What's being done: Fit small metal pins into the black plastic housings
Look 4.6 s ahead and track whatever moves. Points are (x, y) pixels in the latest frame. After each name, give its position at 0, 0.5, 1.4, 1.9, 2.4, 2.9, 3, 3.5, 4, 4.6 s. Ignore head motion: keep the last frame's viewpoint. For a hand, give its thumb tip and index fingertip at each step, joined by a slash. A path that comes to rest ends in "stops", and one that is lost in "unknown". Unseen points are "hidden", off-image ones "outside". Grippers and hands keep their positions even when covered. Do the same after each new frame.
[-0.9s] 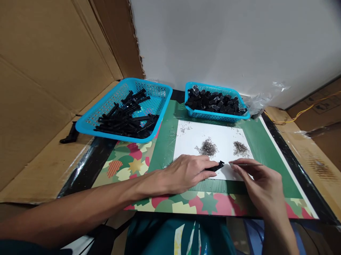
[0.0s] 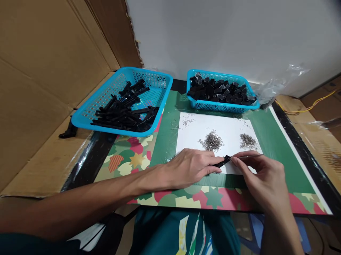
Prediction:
black plastic housing: (222, 162) (220, 160) (209, 134) (209, 134) (211, 136) (214, 137) (215, 137) (220, 143) (218, 139) (219, 141)
thin metal rod tool: (248, 157) (252, 151) hidden hidden hidden hidden hidden hidden hidden (229, 169)
left hand: (221, 169)/(227, 161) (222, 166)/(227, 159) (213, 143)/(217, 142) (213, 143)/(216, 142) (213, 147)/(217, 145) (213, 152)/(218, 152) (214, 152)/(218, 152) (219, 157)/(218, 160) (215, 149)/(219, 154) (215, 154)/(223, 135)
right hand: (234, 156)/(233, 161) (238, 150)/(237, 155) (221, 147)/(222, 151) (221, 148)/(223, 151) (227, 150)/(224, 152) (227, 149)/(226, 154) (227, 149)/(226, 155) (222, 154)/(224, 156) (222, 153)/(221, 157) (223, 155)/(217, 156)

